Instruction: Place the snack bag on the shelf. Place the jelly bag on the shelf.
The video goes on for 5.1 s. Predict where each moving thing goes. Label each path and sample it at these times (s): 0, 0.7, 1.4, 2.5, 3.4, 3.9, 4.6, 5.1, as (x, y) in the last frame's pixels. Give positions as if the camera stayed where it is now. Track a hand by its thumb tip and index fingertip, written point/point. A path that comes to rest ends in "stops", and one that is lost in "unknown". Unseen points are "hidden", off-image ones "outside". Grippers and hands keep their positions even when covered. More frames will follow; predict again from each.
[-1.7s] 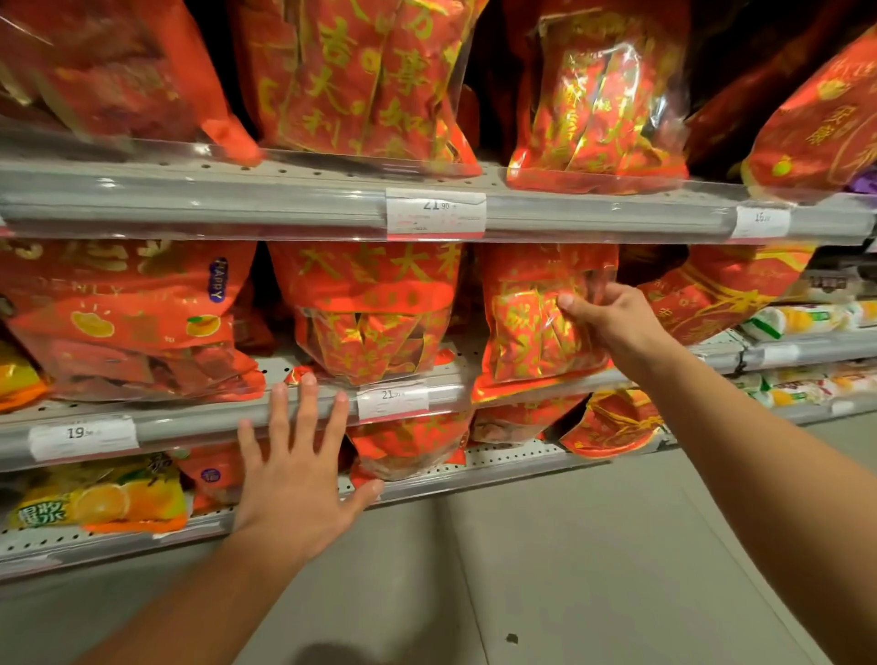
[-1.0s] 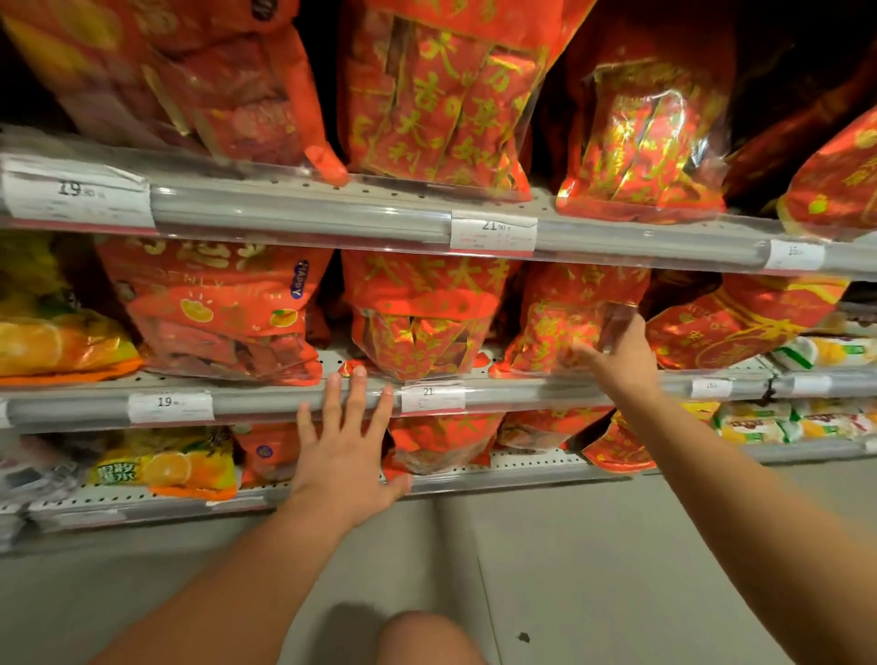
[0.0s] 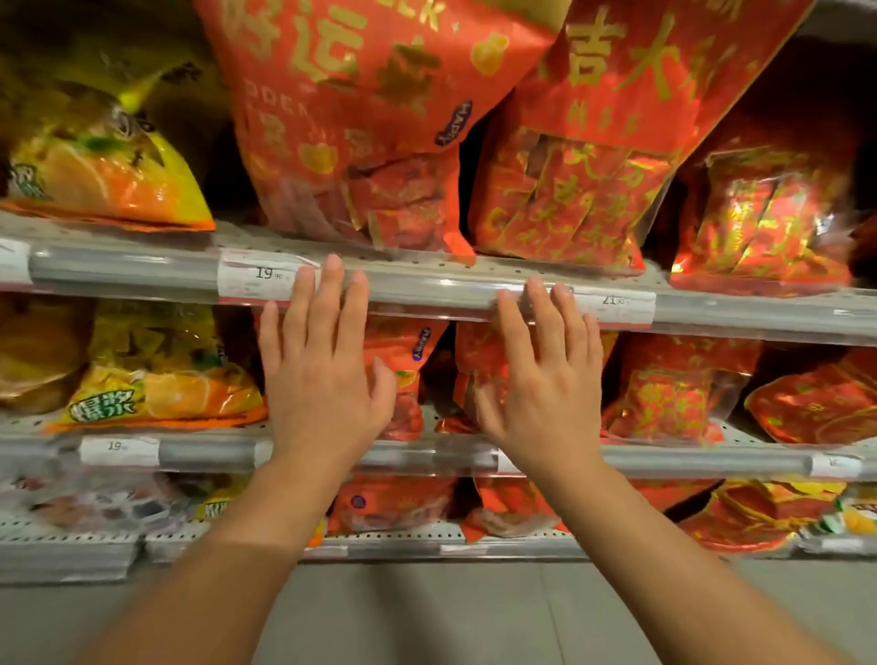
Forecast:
left hand: (371, 359)/(349, 275) (344, 372)/(349, 286) unknown
right hand: (496, 378)/(513, 295) (518, 411)/(517, 320) unknown

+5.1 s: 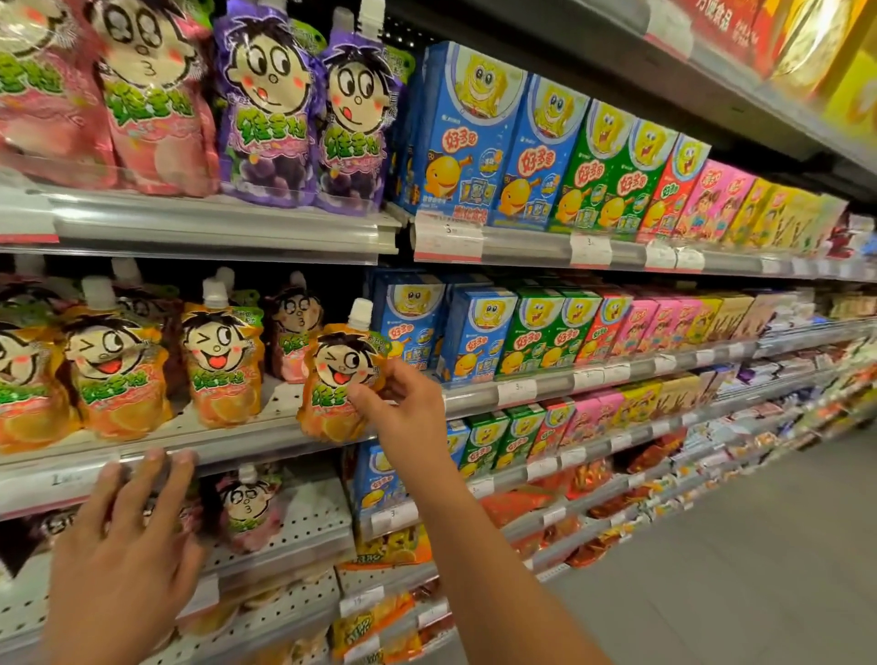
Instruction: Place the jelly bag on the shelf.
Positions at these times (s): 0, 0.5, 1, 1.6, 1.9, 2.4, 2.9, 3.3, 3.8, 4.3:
orange jelly pouch with cartoon face: (340, 383) (263, 559) (149, 548) (89, 548) (69, 537) (77, 522) (85, 523) outside outside outside
orange jelly pouch with cartoon face: (222, 365) (222, 365) (222, 365) (222, 365) (219, 365) (241, 368) (245, 360) stops
pink jelly pouch with cartoon face: (87, 537) (87, 537) (87, 537) (87, 537) (87, 537) (87, 537) (87, 537) (87, 537) (86, 542) (89, 604)
left hand: (191, 533)/(175, 462) (275, 548)/(241, 504) (140, 543)/(129, 533) (87, 550)/(83, 535) (64, 517)/(91, 480) (72, 504)/(84, 452) (83, 505)/(93, 448) outside outside outside
right hand: (349, 383)/(359, 387) (282, 542)/(287, 526) (275, 489)/(267, 489) (241, 338)/(277, 303) (227, 316)/(259, 291) (254, 338)/(253, 335) (296, 359)/(310, 333) (104, 611)/(90, 563) (57, 604)/(78, 582) (92, 564)/(82, 579)

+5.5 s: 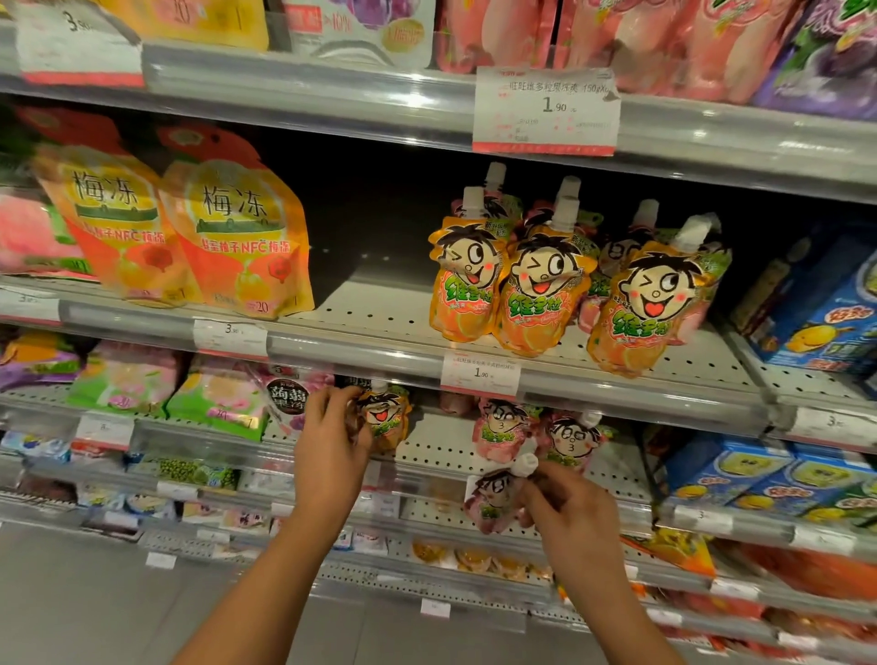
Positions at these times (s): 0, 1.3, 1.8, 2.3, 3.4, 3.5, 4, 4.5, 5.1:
pink jelly pouch with cartoon face: (495, 495) (358, 447) (352, 423) (354, 425) (349, 430) (341, 433) (330, 430) (326, 423) (474, 450)
pink jelly pouch with cartoon face: (458, 403) hidden hidden hidden (449, 443) (443, 418) (344, 266) (344, 263) (368, 258)
left hand: (366, 427)/(358, 390) (357, 450)/(356, 432) (355, 431)/(341, 430) (353, 440)/(339, 430) (350, 434)/(339, 434) (345, 431)/(336, 431) (331, 428)/(317, 432) (328, 423)/(314, 422) (463, 423)/(474, 403)
right hand: (518, 483)/(511, 479) (440, 441)/(440, 410) unknown

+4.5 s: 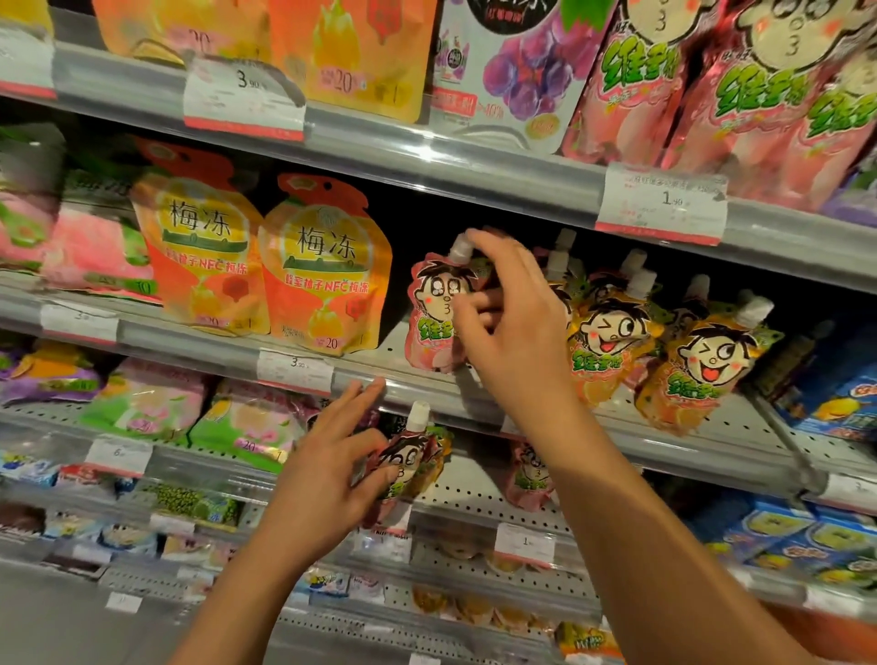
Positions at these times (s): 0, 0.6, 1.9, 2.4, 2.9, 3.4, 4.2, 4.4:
orange jelly pouch with cartoon face: (559, 302) (559, 302) (580, 399) (511, 490) (490, 496) (491, 510) (494, 540) (494, 539)
pink jelly pouch with cartoon face: (396, 465) (549, 501) (636, 543) (600, 359) (528, 332) (536, 331) stops
left hand: (403, 465)/(388, 464) (557, 475)/(557, 455) (553, 359)/(548, 341) (493, 466)/(498, 449) (477, 476)/(477, 457) (479, 490)/(479, 471) (484, 518)/(481, 503) (483, 517)/(482, 500)
right hand: (468, 293)/(470, 241) (558, 487)/(564, 473) (659, 527)/(678, 518) (644, 330)/(650, 325) (559, 301)/(569, 282) (548, 470)/(539, 464) (551, 474)/(565, 476) (547, 484)/(553, 470)

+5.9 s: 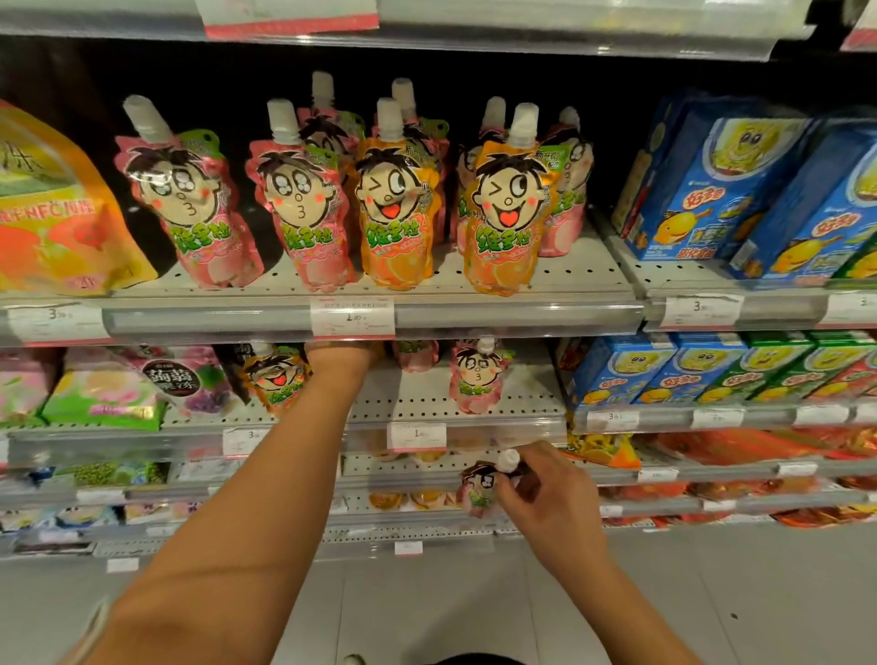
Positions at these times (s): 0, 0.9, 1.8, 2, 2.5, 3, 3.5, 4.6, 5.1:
orange jelly pouch with cartoon face: (395, 208) (395, 208) (393, 219) (392, 216) (630, 202) (608, 221) stops
pink jelly pouch with cartoon face: (484, 487) (431, 444) (360, 422) (359, 424) (389, 424) (396, 411) (421, 390) (409, 218) (412, 217)
left hand: (367, 321)/(349, 305) (431, 443)/(431, 420) (349, 413)/(335, 413) (344, 414)/(335, 419) (384, 411)/(369, 414) (382, 397)/(375, 387) (412, 375)/(404, 372) (339, 386)/(354, 331) (291, 372)/(294, 319)
right hand: (497, 481)/(501, 467) (438, 426)/(438, 405) (399, 175)/(417, 135) (407, 160)/(412, 144) (694, 147)/(701, 136) (656, 183)/(669, 149) (422, 359)/(417, 321) (401, 164)/(434, 130) (384, 396)/(375, 378)

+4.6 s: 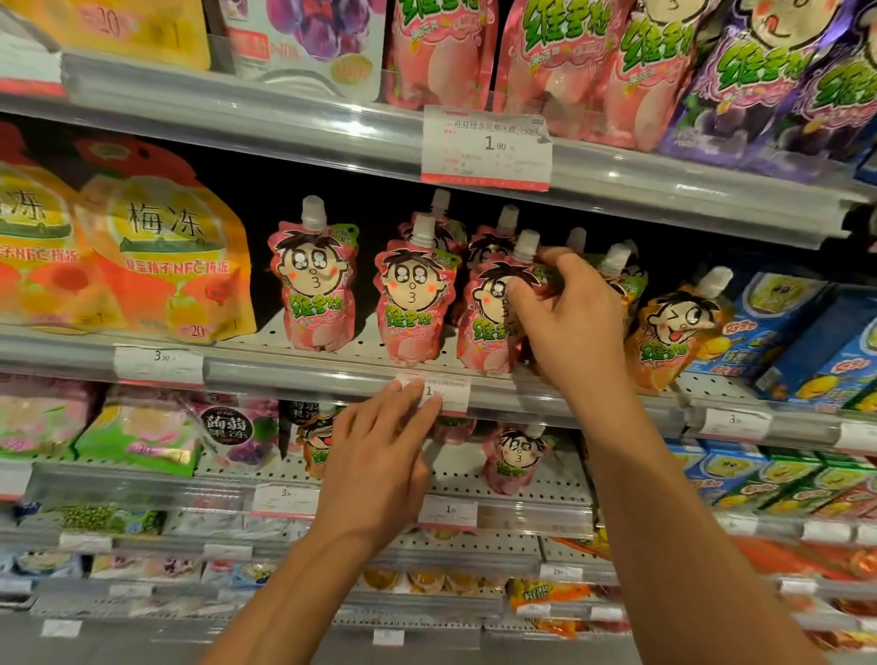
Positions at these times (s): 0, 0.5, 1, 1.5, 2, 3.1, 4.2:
orange jelly pouch with cartoon face: (617, 285) (617, 285) (617, 285) (617, 285) (617, 285) (585, 326) (538, 434)
pink jelly pouch with cartoon face: (455, 429) (455, 429) (454, 449) (453, 474) (451, 505) (403, 456) (391, 483)
left hand: (414, 457)/(430, 404) (369, 437)/(379, 387) (361, 438)/(378, 385) (369, 431)/(383, 383) (397, 436)/(401, 396) (397, 449)/(388, 455) (381, 485)/(378, 483)
right hand: (514, 275)/(537, 250) (458, 472)/(449, 453) (465, 422)/(461, 415) (442, 430)/(443, 435) (462, 462)/(453, 445) (610, 287)/(628, 260) (578, 399)/(578, 407)

